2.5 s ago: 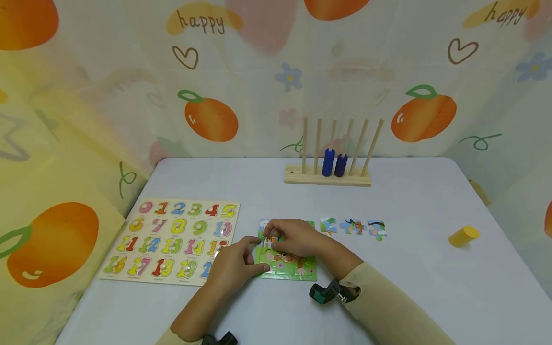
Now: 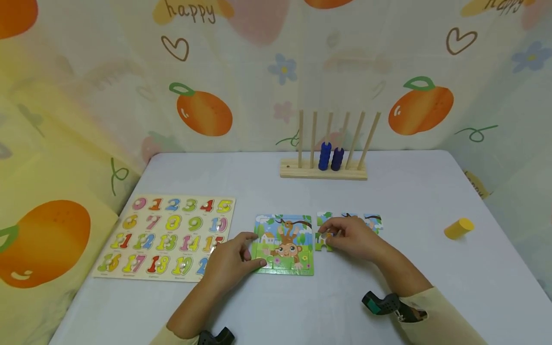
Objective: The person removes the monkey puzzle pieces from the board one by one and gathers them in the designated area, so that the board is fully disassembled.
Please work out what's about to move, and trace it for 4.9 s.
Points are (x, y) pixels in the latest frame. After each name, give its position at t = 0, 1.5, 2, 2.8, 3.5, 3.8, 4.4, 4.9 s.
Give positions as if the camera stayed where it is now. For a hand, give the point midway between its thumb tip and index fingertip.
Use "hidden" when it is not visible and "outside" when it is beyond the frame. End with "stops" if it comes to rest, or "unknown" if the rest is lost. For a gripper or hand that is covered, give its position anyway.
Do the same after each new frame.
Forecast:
left hand: (257, 249) (257, 250) (261, 247) (270, 247) stops
right hand: (318, 236) (319, 235) (305, 233) (285, 234) (275, 235) (277, 240) (282, 236) (284, 234)

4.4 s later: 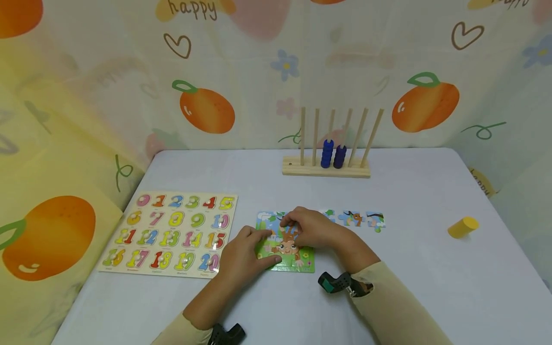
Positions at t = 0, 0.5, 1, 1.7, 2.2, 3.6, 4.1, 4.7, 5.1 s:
jigsaw piece with monkey's forehead: (286, 241) (288, 240) (289, 239) (288, 240) (289, 241) (334, 239) (350, 244) stops
right hand: (284, 233) (285, 232) (285, 232) (281, 228) (284, 226) (329, 224) (345, 230) (350, 232) (349, 233)

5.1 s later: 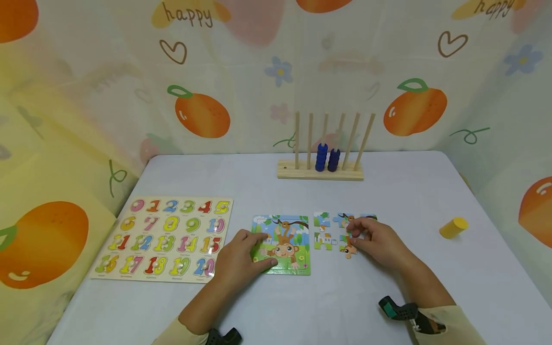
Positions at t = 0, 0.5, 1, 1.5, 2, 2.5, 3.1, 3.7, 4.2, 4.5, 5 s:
left hand: (267, 247) (267, 247) (268, 250) (283, 247) stops
right hand: (344, 235) (344, 235) (345, 233) (339, 232) (323, 225) (295, 226) (287, 237) (291, 240) stops

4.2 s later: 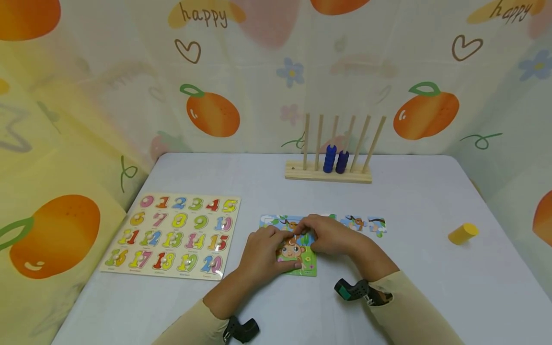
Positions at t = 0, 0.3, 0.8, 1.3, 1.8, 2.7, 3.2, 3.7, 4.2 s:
jigsaw piece with monkey's eye and tree: (304, 241) (304, 242) (303, 242) (301, 241) (301, 243) (325, 250) (346, 252) (364, 252) (381, 251)
right hand: (302, 239) (302, 238) (300, 237) (293, 236) (294, 237) (317, 242) (339, 243) (360, 244) (373, 243)

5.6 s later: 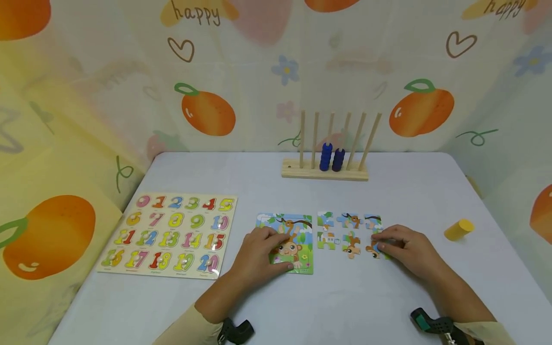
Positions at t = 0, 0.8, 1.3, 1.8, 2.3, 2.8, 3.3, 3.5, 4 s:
left hand: (287, 250) (260, 249) (257, 250) (258, 251) (258, 251) (258, 252) (258, 252) stops
right hand: (369, 241) (369, 238) (368, 231) (327, 225) (283, 232) (263, 245) (263, 250) stops

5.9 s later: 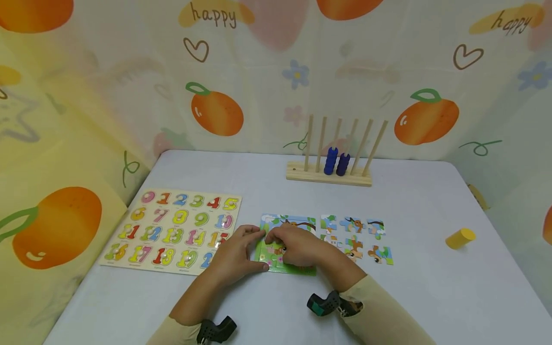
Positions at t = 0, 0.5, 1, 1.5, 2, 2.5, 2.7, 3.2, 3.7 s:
green jigsaw corner piece with flowers: (268, 257) (268, 255) (267, 255) (266, 254) (267, 252) (274, 244) (283, 242) (312, 246) (328, 261)
right hand: (270, 249) (270, 248) (271, 248) (266, 246) (268, 244) (274, 233) (282, 232) (310, 236) (324, 250)

